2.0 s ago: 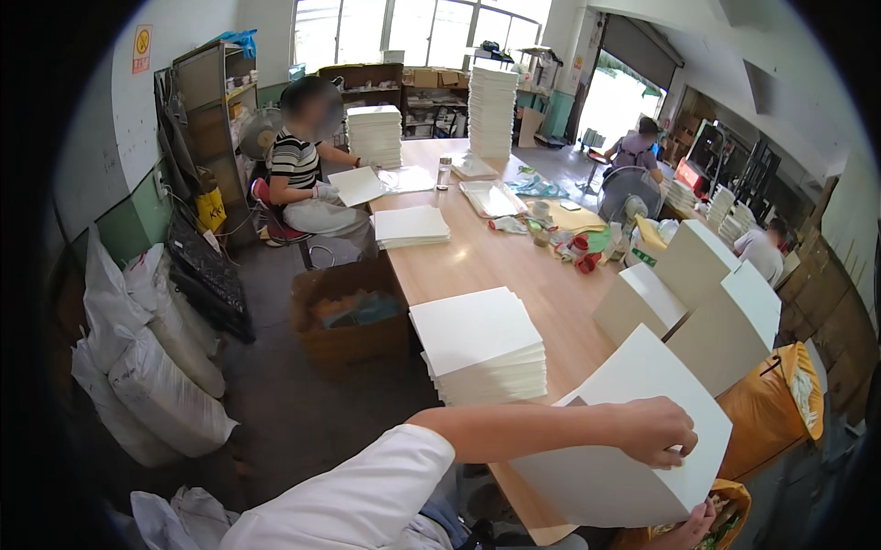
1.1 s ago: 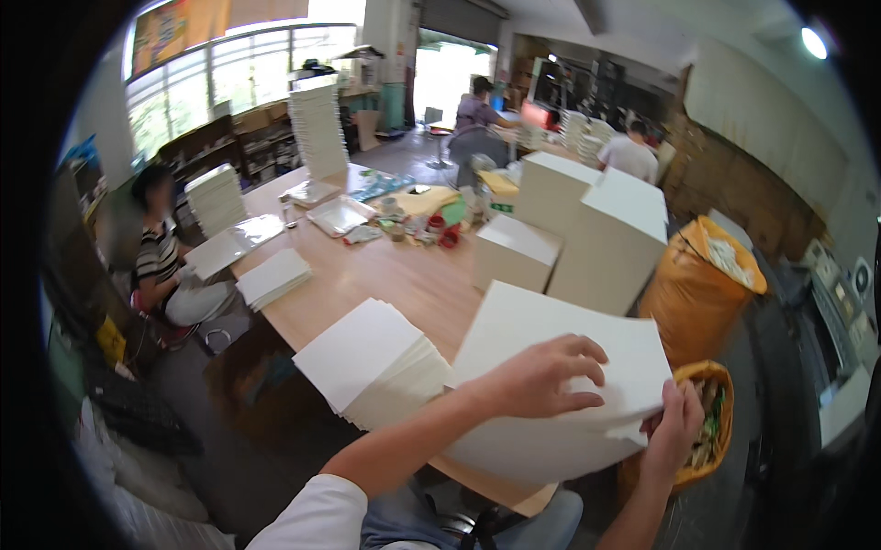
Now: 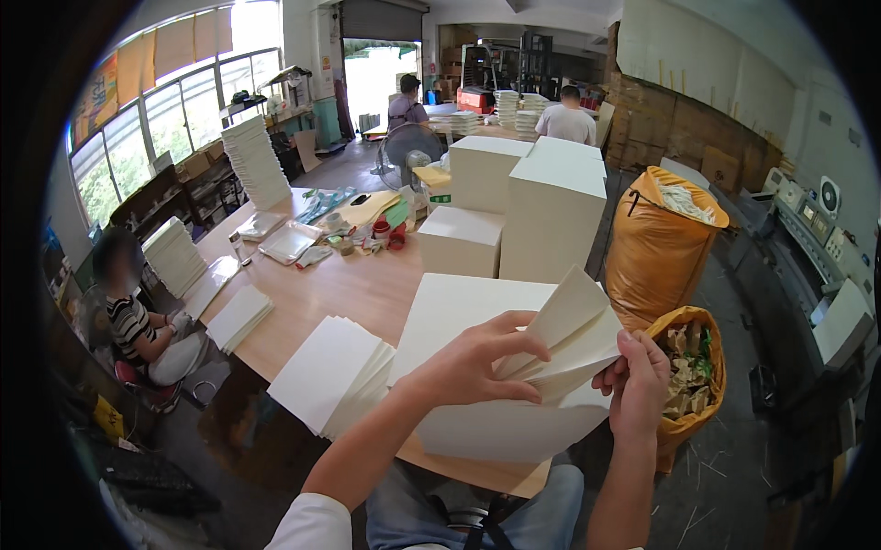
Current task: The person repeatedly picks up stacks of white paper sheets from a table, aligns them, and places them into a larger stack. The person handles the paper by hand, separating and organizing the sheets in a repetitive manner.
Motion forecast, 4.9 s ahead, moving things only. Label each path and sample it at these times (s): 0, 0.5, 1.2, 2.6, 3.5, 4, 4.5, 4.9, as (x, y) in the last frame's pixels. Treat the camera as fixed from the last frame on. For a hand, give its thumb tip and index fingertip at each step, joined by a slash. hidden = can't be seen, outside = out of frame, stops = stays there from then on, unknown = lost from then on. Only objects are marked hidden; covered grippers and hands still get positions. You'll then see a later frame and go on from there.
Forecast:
left hand: (534, 400)/(544, 362) (537, 379)/(550, 352) (539, 383)/(555, 348) (544, 376)/(578, 328) (543, 389)/(557, 358) (543, 398)/(551, 364) (544, 391)/(551, 365) (544, 372)/(558, 354)
right hand: (626, 330)/(622, 365) (620, 331)/(616, 370) (618, 333)/(614, 370) (616, 379)/(627, 404) (622, 337)/(620, 376) (621, 339)/(619, 375) (619, 339)/(616, 373) (613, 342)/(611, 375)

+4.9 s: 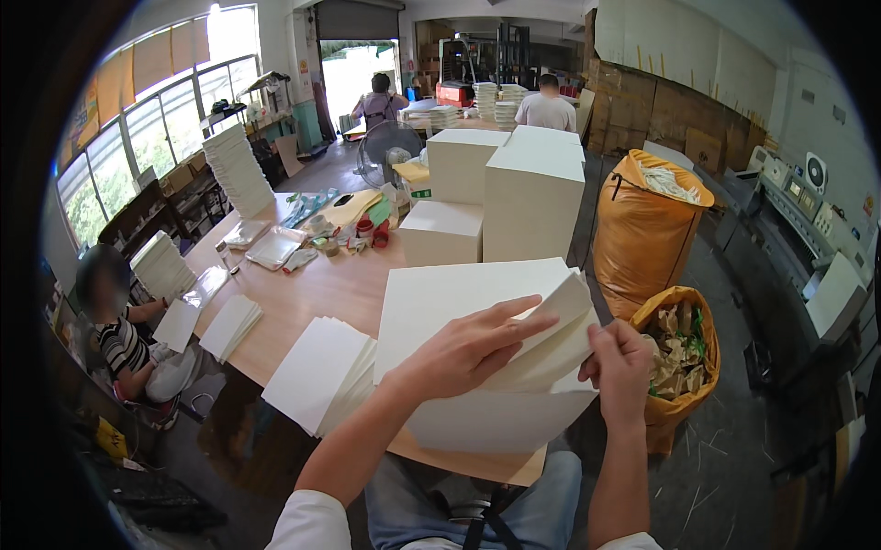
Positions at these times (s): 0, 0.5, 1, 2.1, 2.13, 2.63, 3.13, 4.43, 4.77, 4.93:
left hand: (526, 357)/(540, 339) (523, 383)/(540, 349) (537, 380)/(554, 332) (534, 376)/(546, 348) (534, 381)/(546, 348) (530, 360)/(557, 330) (528, 388)/(542, 351) (531, 385)/(549, 353) (528, 389)/(549, 352) (538, 400)/(572, 366)
right hand: (595, 324)/(595, 357) (602, 356)/(606, 369) (545, 404)/(545, 375) (601, 324)/(601, 358) (601, 325)/(601, 359) (587, 334)/(591, 368) (598, 328)/(599, 361) (600, 330)/(600, 358) (577, 382)/(589, 380) (532, 417)/(536, 381)

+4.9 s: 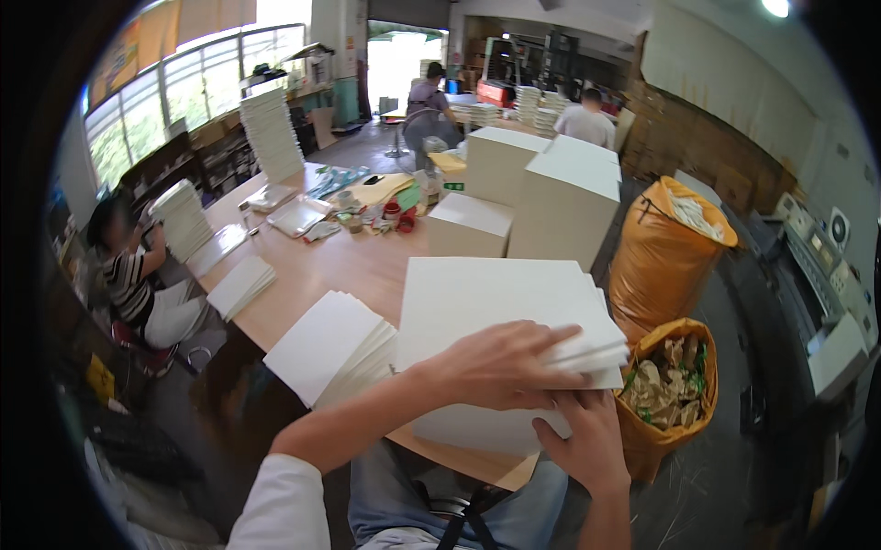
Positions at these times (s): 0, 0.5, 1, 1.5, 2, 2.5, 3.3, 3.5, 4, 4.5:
batch of white paper sheets: (502, 315) (509, 308) (506, 350) (506, 351) (327, 305) (324, 342) stops
left hand: (547, 405)/(587, 376) (436, 347)/(453, 315) (422, 432)/(409, 401) (454, 398)/(457, 385) (276, 369)/(287, 353) (300, 376)/(307, 367) (294, 362)/(302, 356) (385, 338)/(386, 310) (424, 346)/(424, 313) (410, 353)/(394, 307)
right hand: (539, 421)/(548, 385) (541, 419)/(555, 377) (531, 411)/(556, 384) (530, 418)/(556, 385) (550, 406)/(569, 372) (542, 410)/(563, 376) (632, 401)/(620, 376) (628, 388)/(613, 367) (635, 391)/(620, 371) (610, 395)/(610, 366)

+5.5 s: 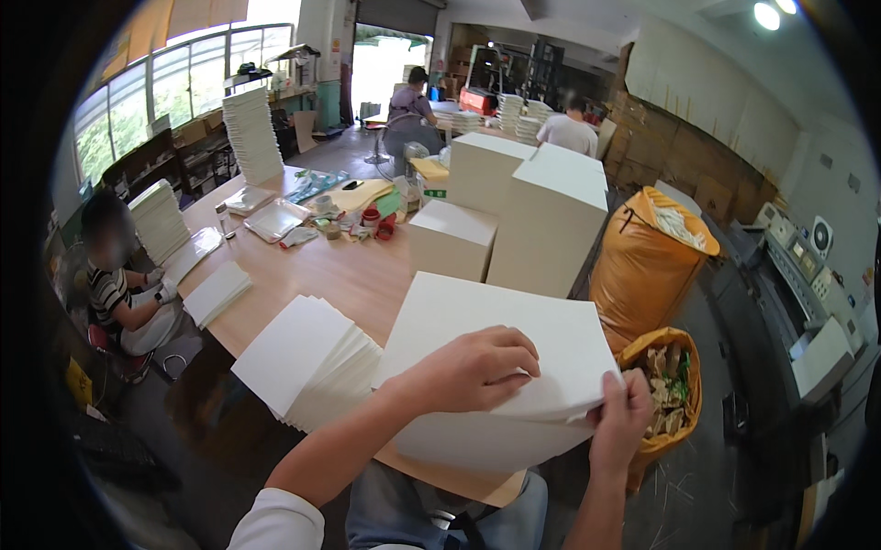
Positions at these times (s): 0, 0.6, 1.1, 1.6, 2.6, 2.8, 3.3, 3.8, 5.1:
left hand: (521, 385)/(529, 377) (516, 419)/(532, 377) (521, 419)/(533, 384) (524, 409)/(534, 375) (519, 410)/(537, 379) (516, 410)/(541, 378) (517, 407)/(541, 377) (528, 389)/(560, 374) (529, 413)/(544, 385)
right hand: (606, 371)/(612, 406) (625, 358)/(619, 397) (617, 356)/(613, 387) (632, 356)/(609, 395) (618, 358)/(614, 393) (574, 405)/(585, 407) (528, 439)/(537, 405) (593, 398)/(610, 422) (614, 360)/(608, 392)

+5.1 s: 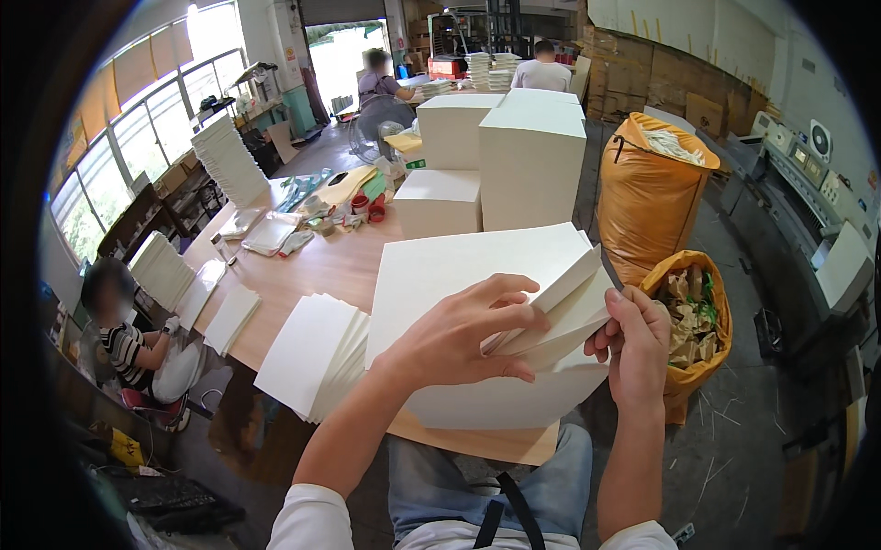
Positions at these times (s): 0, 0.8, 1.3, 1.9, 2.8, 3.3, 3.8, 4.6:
batch of white paper sheets: (476, 289) (474, 289) (469, 289) (466, 288) (461, 284) (457, 289) (471, 284) (467, 285)
left hand: (530, 361)/(539, 327) (525, 353)/(547, 322) (527, 364)/(546, 329) (546, 365)/(572, 321) (550, 327)/(576, 314) (541, 367)/(553, 327) (522, 331)/(562, 307) (529, 333)/(560, 310)
right hand: (612, 288)/(613, 324) (614, 290)/(614, 328) (624, 291)/(623, 326) (556, 387)/(559, 356) (622, 303)/(622, 306) (619, 291)/(622, 328) (595, 301)/(600, 339) (604, 300)/(603, 337)

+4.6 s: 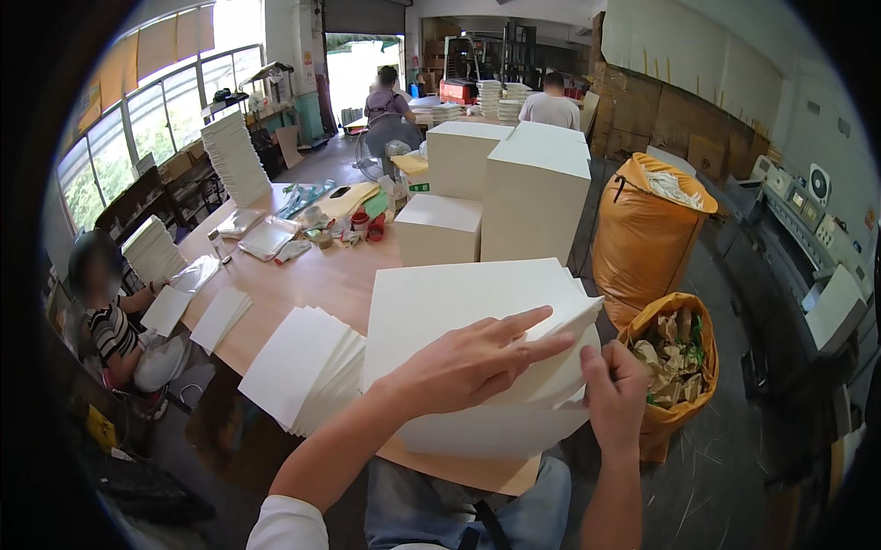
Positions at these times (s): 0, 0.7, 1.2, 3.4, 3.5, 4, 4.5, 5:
batch of white paper sheets: (471, 320) (471, 321) (476, 321) (292, 361) stops
left hand: (524, 370)/(556, 351) (526, 380)/(547, 359) (526, 398)/(549, 365) (272, 401)/(283, 398) (270, 400)/(283, 398) (363, 360)/(369, 338) (513, 372)/(523, 363) (518, 411)/(537, 364)
right hand: (599, 343)/(595, 378) (605, 342)/(601, 373) (607, 374)/(608, 383) (536, 412)/(557, 377) (536, 412)/(556, 377) (618, 393)/(615, 400) (593, 372)/(617, 402) (615, 338)/(612, 378)

